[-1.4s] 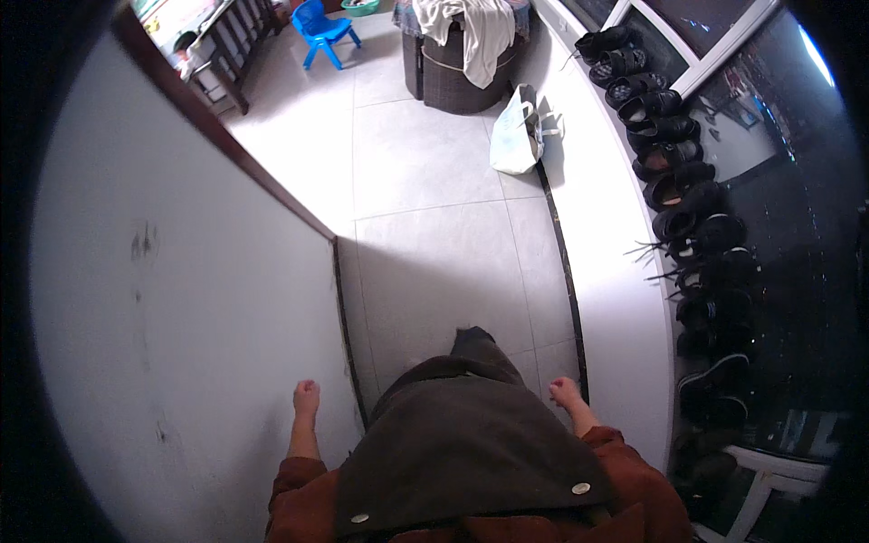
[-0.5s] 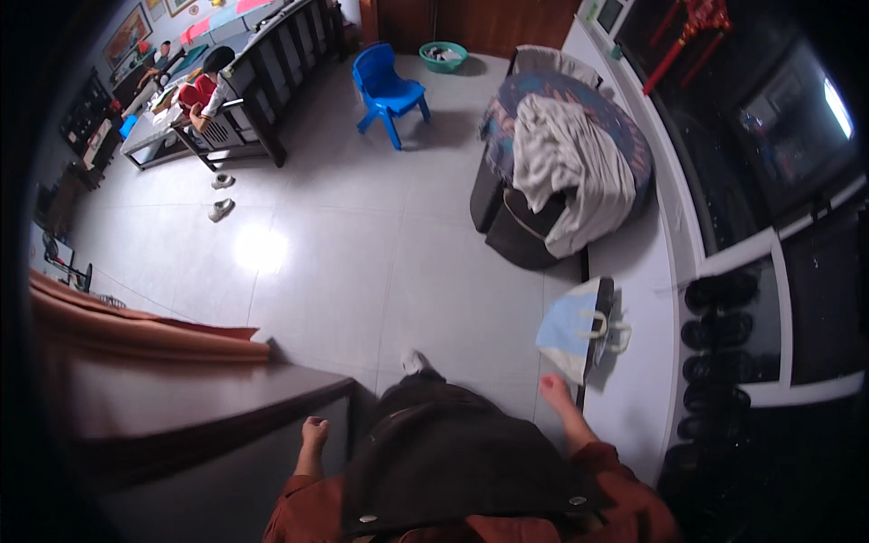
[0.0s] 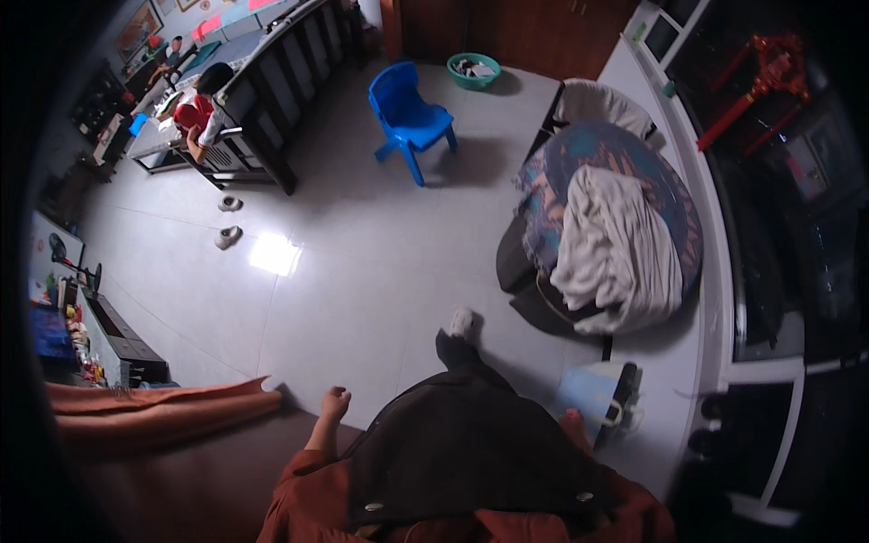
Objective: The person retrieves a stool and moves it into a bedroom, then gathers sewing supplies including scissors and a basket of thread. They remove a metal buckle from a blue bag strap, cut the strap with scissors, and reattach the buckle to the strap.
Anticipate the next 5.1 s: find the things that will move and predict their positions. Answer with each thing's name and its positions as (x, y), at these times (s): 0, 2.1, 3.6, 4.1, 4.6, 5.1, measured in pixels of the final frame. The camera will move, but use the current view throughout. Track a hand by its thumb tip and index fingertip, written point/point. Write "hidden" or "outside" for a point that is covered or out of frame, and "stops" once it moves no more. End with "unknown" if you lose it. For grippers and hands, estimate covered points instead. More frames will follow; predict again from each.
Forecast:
left hand: (349, 393)/(343, 390) (349, 286)/(345, 293) (215, 377)/(218, 379) (119, 298)/(119, 302) (123, 318)/(124, 322) (94, 264)/(94, 266)
right hand: (561, 416)/(564, 415) (504, 186)/(505, 189) (170, 227)/(174, 227) (170, 209)/(173, 208) (116, 211)/(118, 213) (136, 200)/(135, 202)

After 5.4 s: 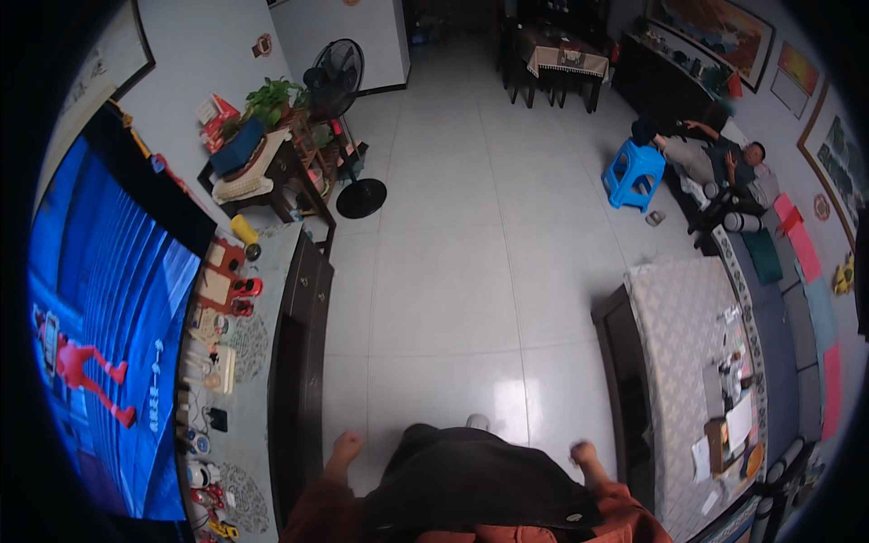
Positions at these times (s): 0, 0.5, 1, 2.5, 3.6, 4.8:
left hand: (365, 437)/(362, 439) (355, 304)/(353, 305) (399, 164)/(394, 164) (412, 77)/(410, 78) (418, 47)/(415, 50) (426, 31)/(424, 32)
right hand: (573, 452)/(573, 458) (535, 259)/(538, 267) (544, 216)/(548, 219) (477, 51)/(477, 53) (468, 28)/(468, 30) (459, 23)/(459, 24)

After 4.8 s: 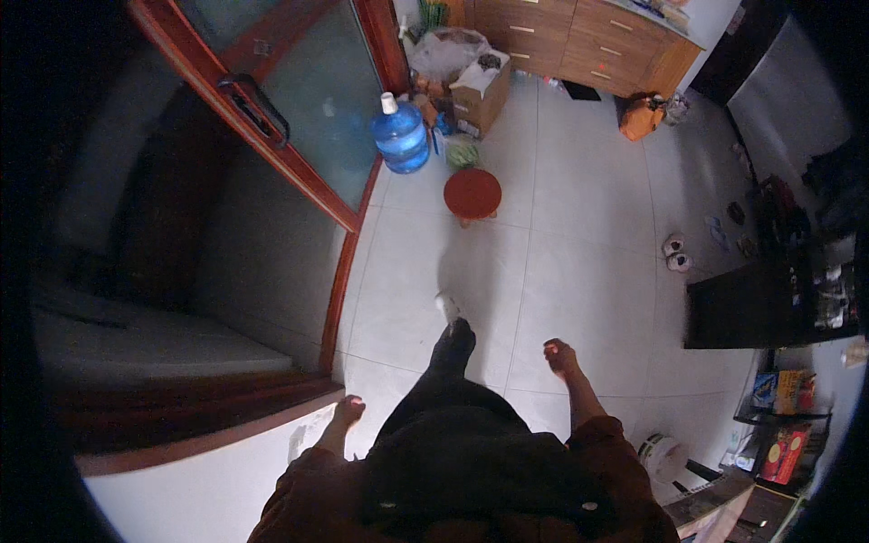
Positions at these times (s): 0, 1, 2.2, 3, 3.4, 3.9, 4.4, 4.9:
round red-topped wooden stool: (472, 194) (472, 178) (587, 191) outside outside outside outside outside
left hand: (363, 405)/(359, 403) (479, 299)/(469, 292) (533, 183)/(526, 194) (541, 414)/(555, 406) outside unknown
right hand: (546, 348)/(545, 348) (490, 212)/(489, 217) (560, 262)/(563, 264) (399, 541)/outside (361, 513)/(355, 511) outside outside outside

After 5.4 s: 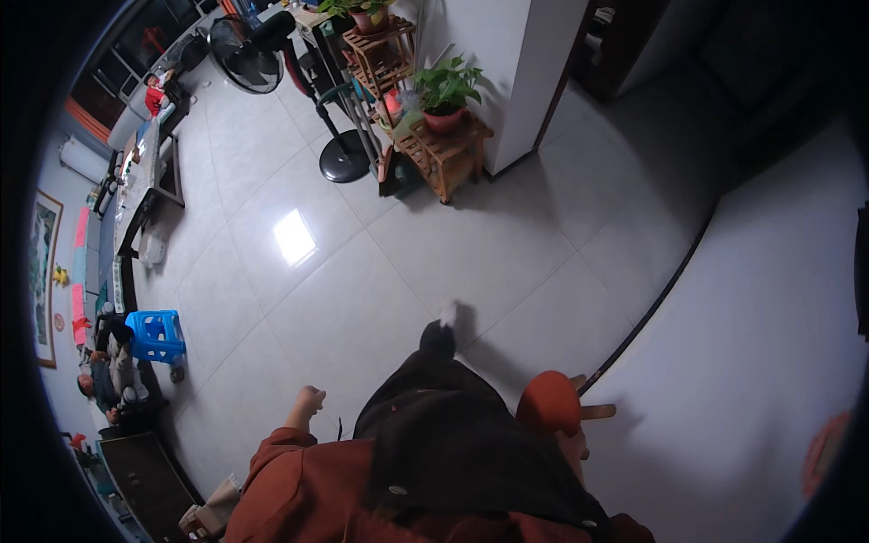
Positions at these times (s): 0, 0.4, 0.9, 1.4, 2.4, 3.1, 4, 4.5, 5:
round red-topped wooden stool: (550, 406) (603, 331) (655, 267) (671, 141) (583, 12) outside outside outside outside
left hand: (325, 392)/(322, 398) (432, 228)/(426, 231) (506, 168)/(501, 168) (582, 100)/(578, 96) (534, 45)/(528, 46) (463, 8)/(459, 10) outside outside outside
right hand: (558, 431)/(570, 425) (606, 351)/(617, 351) (657, 274)/(663, 280) (680, 146)/(683, 146) (591, 11)/(590, 11) outside outside outside outside

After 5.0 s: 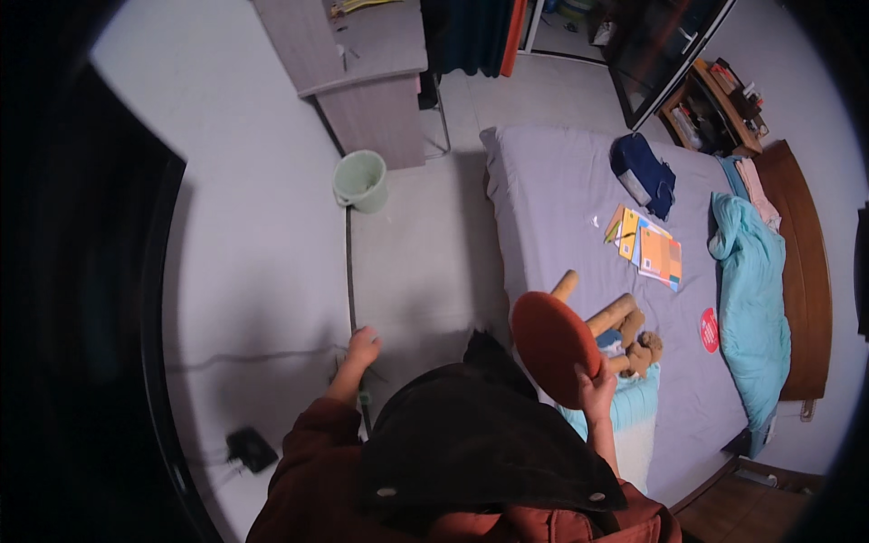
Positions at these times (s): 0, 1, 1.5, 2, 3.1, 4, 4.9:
round red-topped wooden stool: (558, 348) (529, 68) (546, 37) (597, 32) (679, 73) (647, 113) (648, 113)
metal-framed glass door: (659, 54) (659, 54) (659, 54) (659, 54) (700, 35) (657, 54) (668, 26)
left hand: (377, 340)/(373, 332) (419, 59)/(413, 54) (444, 34)/(432, 25) (447, 36)/(438, 37) (693, 41)/(691, 35) (650, 5)/(647, 1) (624, 12)/(620, 10)
right hand: (580, 367)/(591, 354) (544, 89)/(551, 86) (559, 55)/(565, 55) (601, 50)/(607, 52) (671, 84)/(674, 88) (641, 123)/(643, 126) (656, 128)/(654, 131)

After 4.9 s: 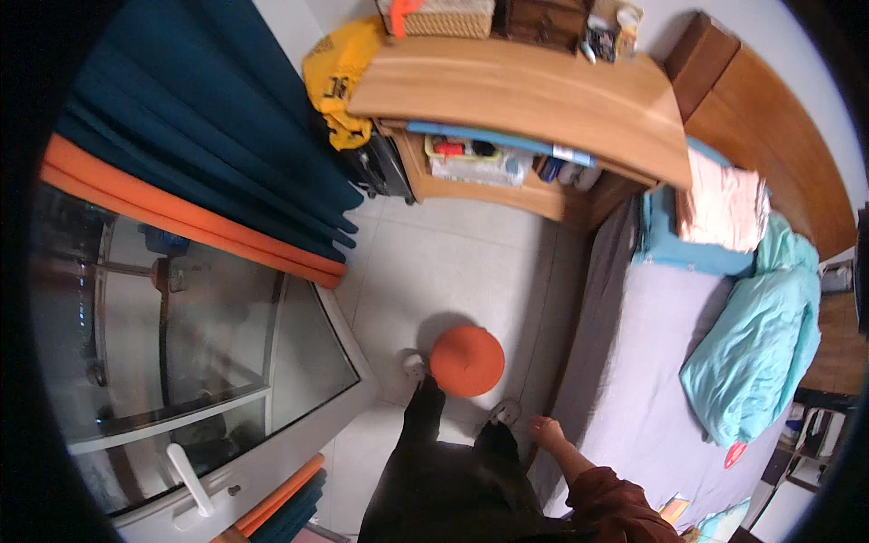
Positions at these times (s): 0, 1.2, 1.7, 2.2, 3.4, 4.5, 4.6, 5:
metal-framed glass door: (204, 380) (381, 61) stops
small folded white cloth: hidden hidden hidden (535, 41) (522, 18) (485, 62) stops
large silver scissors: hidden hidden hidden (562, 8) (562, 8) (558, 12) (563, 13) (577, 60)
left hand: (221, 482)/(214, 477) (290, 259)/(292, 267) (362, 123)/(360, 118) (421, 58)/(419, 57) (514, 12)/(521, 4) (476, 58)/(482, 55) (490, 37)/(496, 30) (510, 22)/(507, 24)
right hand: (529, 426)/(528, 422) (547, 67)/(543, 71) (551, 41)/(550, 44) (545, 60)/(546, 64) (570, 53)/(570, 55) (579, 31)/(579, 34) (585, 35)/(588, 38) (587, 97)/(591, 105)

